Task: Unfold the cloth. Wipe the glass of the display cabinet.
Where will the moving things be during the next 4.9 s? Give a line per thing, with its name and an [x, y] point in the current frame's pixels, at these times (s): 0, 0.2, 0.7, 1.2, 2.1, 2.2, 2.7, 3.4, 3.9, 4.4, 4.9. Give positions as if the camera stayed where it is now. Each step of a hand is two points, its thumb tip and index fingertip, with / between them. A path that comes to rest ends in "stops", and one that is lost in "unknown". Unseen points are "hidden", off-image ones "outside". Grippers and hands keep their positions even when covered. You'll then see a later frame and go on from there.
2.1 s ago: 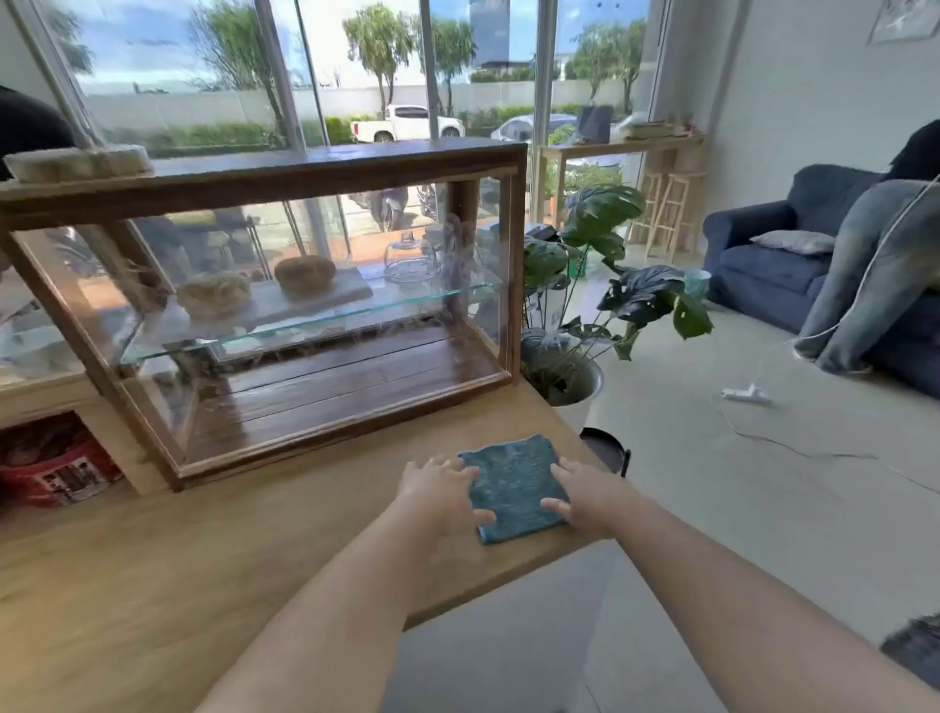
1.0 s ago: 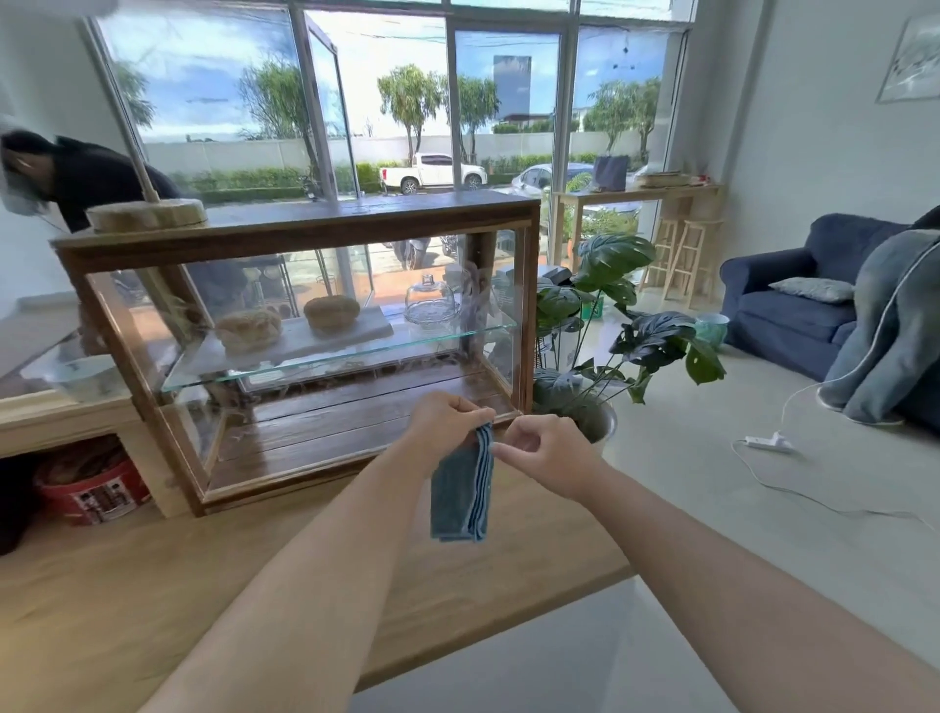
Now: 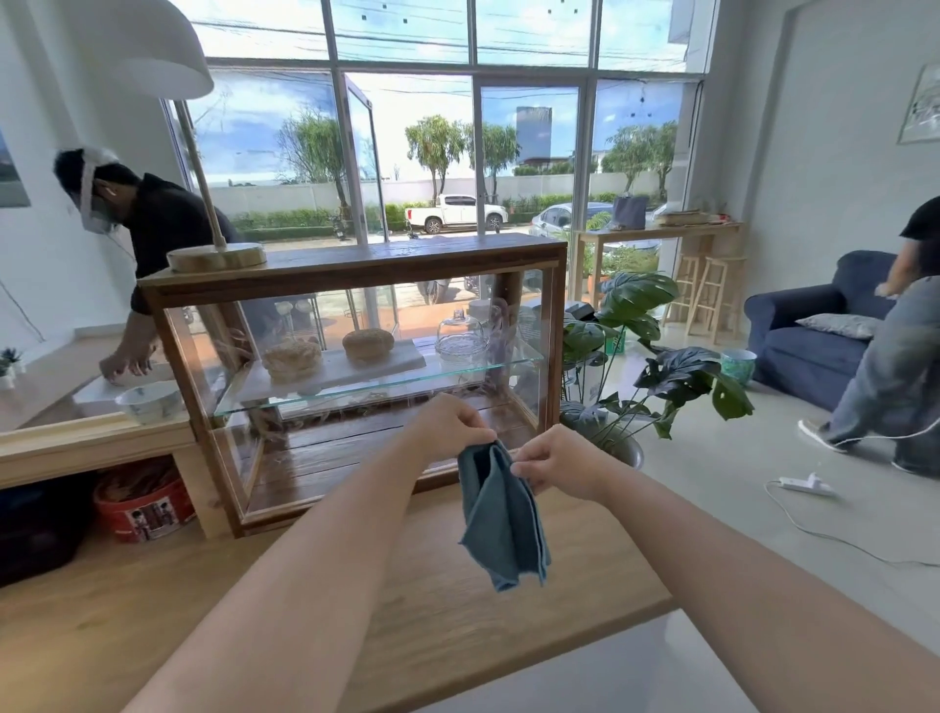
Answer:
teal cleaning cloth: [501, 515] [491, 538] [485, 454] [482, 450] [519, 394] [525, 374] [476, 325] [512, 343] [480, 348] [469, 425] [442, 336]
left hand: [494, 433]/[486, 444] [478, 435]/[477, 440] [484, 356]/[491, 357] [404, 443]/[411, 438] [505, 365]/[523, 356] [491, 335]/[501, 328] [427, 263]/[413, 238] [426, 249]/[412, 249] stops
right hand: [512, 469]/[507, 480] [524, 445]/[519, 460] [477, 480]/[480, 452] [518, 423]/[501, 425] [534, 366]/[528, 345] [540, 350]/[548, 333] [459, 351]/[456, 313] [495, 353]/[512, 321] [489, 365]/[462, 333] [478, 446]/[424, 423] [445, 341]/[416, 328]

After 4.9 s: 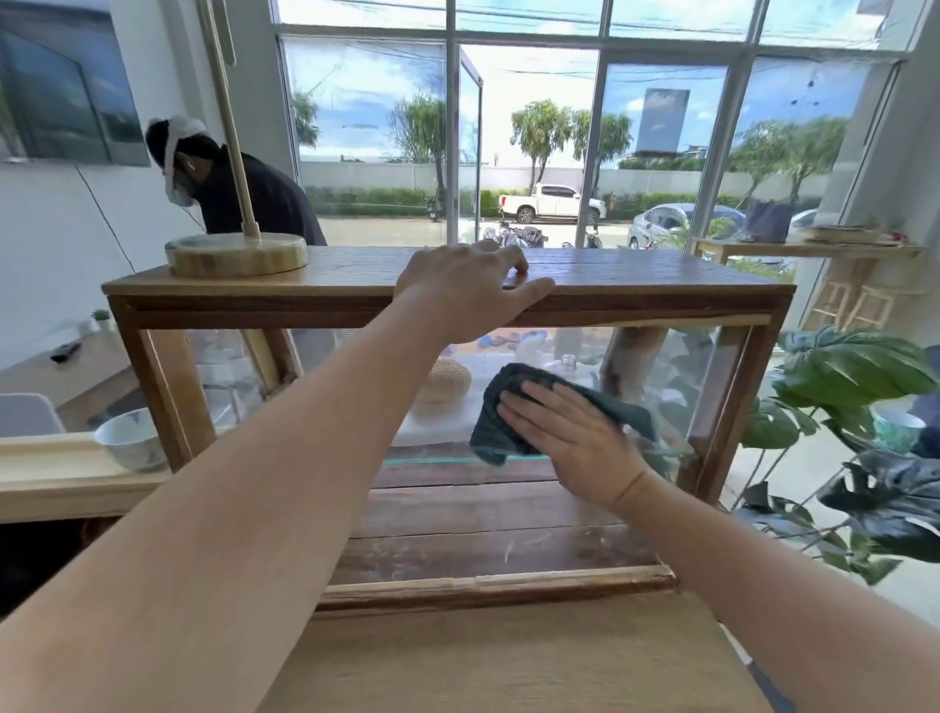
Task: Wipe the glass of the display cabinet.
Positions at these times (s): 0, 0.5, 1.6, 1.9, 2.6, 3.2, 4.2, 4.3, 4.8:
teal cleaning cloth: [546, 412] [551, 373] [605, 555] [613, 417] [654, 397] [568, 426] [676, 381] [650, 396] [670, 375]
right hand: [550, 419]/[508, 392] [566, 376]/[519, 346] [630, 589]/[563, 534] [633, 421]/[628, 357] [666, 402]/[667, 353] [543, 433]/[545, 394] [667, 368]/[680, 341] [624, 402]/[635, 377] [637, 375]/[665, 355]

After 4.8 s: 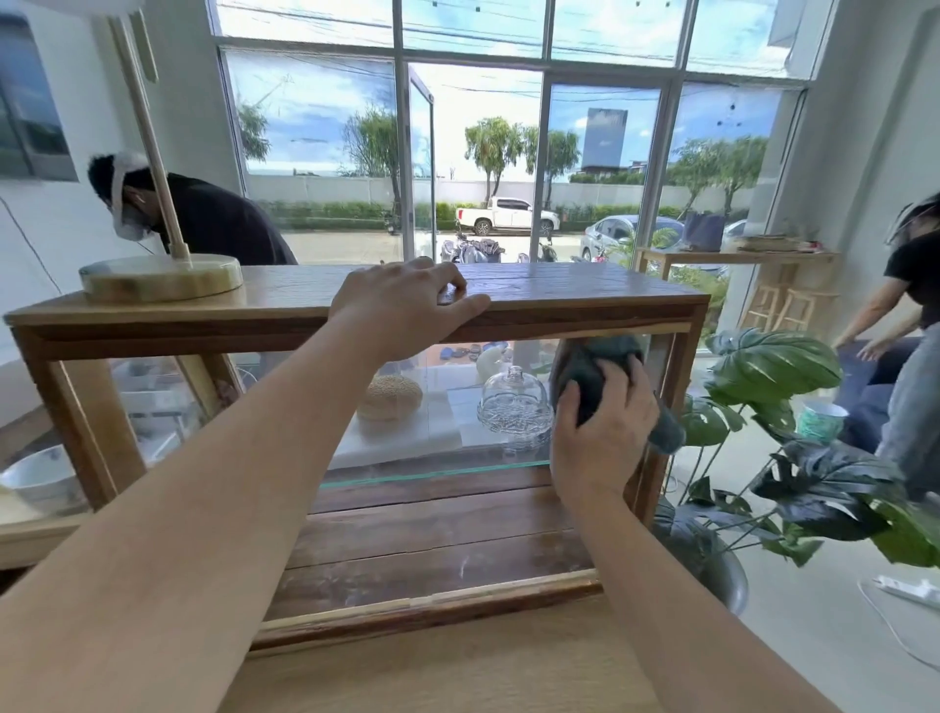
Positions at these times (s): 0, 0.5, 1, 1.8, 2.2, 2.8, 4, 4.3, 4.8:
teal cleaning cloth: [605, 382] [641, 363] [604, 486] [473, 389] [473, 471] [486, 484] [536, 451] [551, 449] [566, 486]
right hand: [575, 383]/[600, 363] [628, 373]/[653, 357] [592, 492]/[608, 469] [459, 375]/[433, 353] [471, 494]/[432, 465] [490, 518]/[446, 487] [520, 481]/[507, 430] [525, 473]/[514, 421] [546, 511]/[534, 452]

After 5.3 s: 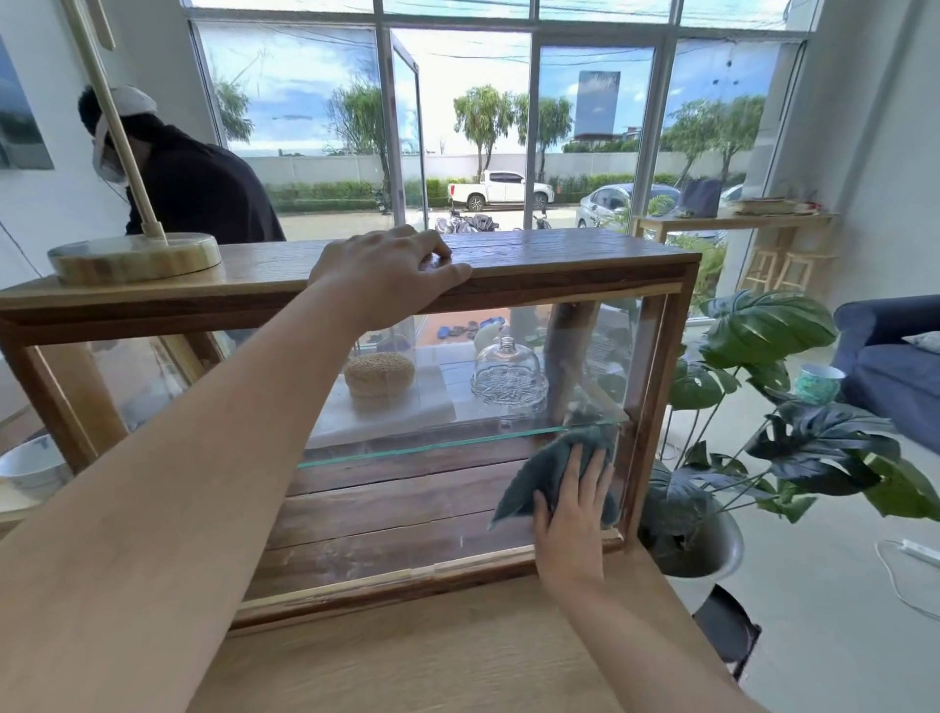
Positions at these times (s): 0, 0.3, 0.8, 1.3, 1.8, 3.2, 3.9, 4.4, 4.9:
teal cleaning cloth: [561, 476] [571, 381] [581, 502] [482, 480] [559, 392] [429, 370] [385, 512] [308, 373] [335, 517]
left hand: [468, 260]/[444, 257] [469, 261]/[444, 256] [468, 259]/[445, 255] [468, 259]/[445, 256] [470, 259]/[443, 255] [200, 299]/[207, 271] [120, 332]/[139, 279] stops
right hand: [539, 485]/[583, 439] [537, 368]/[601, 340] [578, 505]/[616, 477] [469, 534]/[444, 473] [531, 404]/[536, 352] [421, 358]/[397, 338] [404, 541]/[343, 510] [298, 385]/[254, 356] [360, 541]/[294, 509]

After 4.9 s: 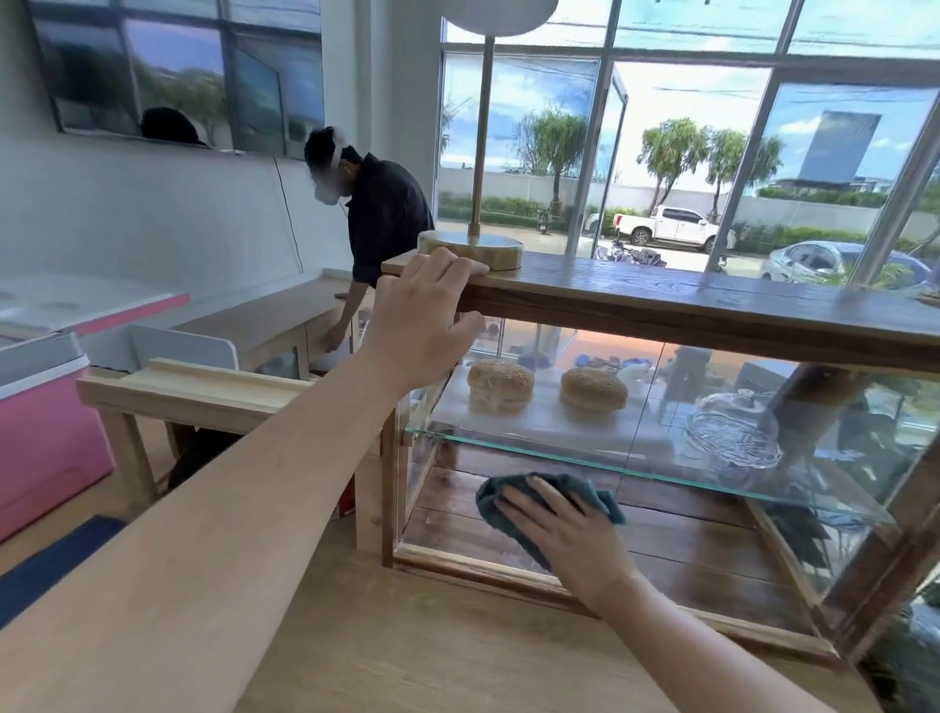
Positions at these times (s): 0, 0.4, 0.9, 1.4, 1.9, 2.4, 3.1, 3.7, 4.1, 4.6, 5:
teal cleaning cloth: [540, 509] [545, 370] [491, 503] [492, 505] [474, 440] [486, 374] [497, 371] [461, 467] [464, 357] [453, 486] [464, 396]
left hand: [471, 308]/[483, 268] [419, 303]/[452, 262] [405, 296]/[441, 260] [413, 283]/[452, 252] [403, 294]/[440, 270] [407, 296]/[442, 265] [402, 293]/[442, 263] [394, 290]/[439, 264] stops
right hand: [553, 539]/[512, 489] [531, 380]/[503, 346] [513, 548]/[464, 506] [501, 534]/[460, 500] [466, 472]/[437, 420] [465, 390]/[445, 340] [479, 378]/[472, 330] [454, 518]/[424, 476] [437, 365]/[420, 334] [441, 509]/[418, 480] [445, 415]/[421, 381]

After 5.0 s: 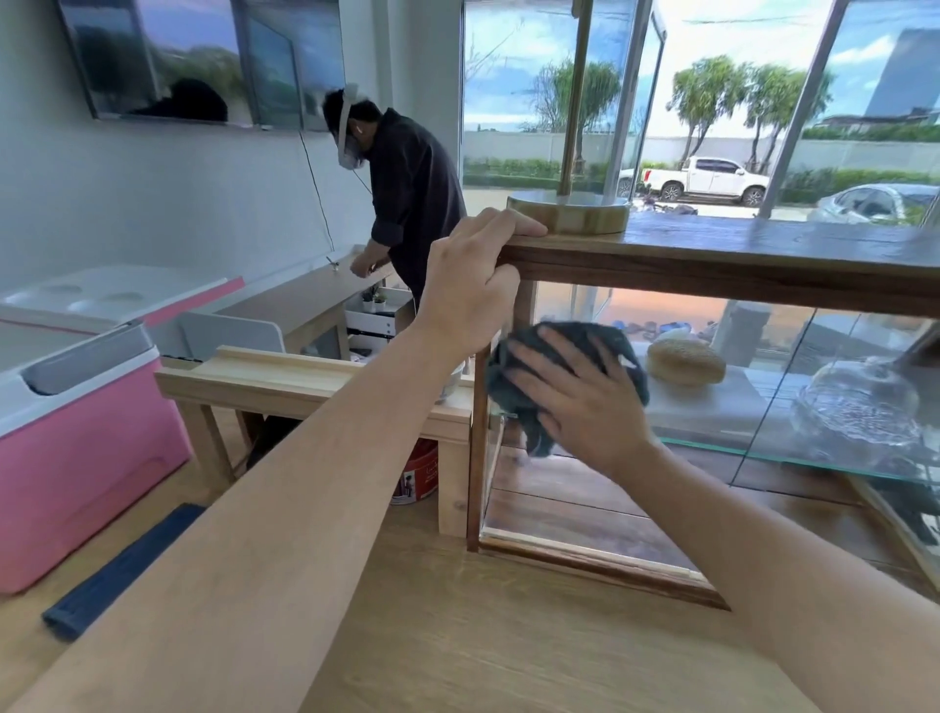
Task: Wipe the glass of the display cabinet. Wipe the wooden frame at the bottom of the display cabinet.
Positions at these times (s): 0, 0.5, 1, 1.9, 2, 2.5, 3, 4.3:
teal cleaning cloth: [561, 376] [556, 503] [600, 526] [753, 379] [780, 365] [686, 530] [533, 522] [628, 594]
left hand: [499, 269]/[540, 237] [502, 269]/[541, 234] [524, 269]/[537, 240] [528, 268]/[532, 241] [529, 268]/[533, 241] [535, 267]/[531, 240] [531, 278]/[534, 241] [466, 620]/[438, 563]
right hand: [540, 398]/[513, 362] [580, 535]/[524, 501] [626, 547]/[561, 504] [743, 403]/[727, 344] [762, 385]/[764, 324] [696, 556]/[648, 496] [536, 544]/[492, 504] [638, 634]/[609, 582]

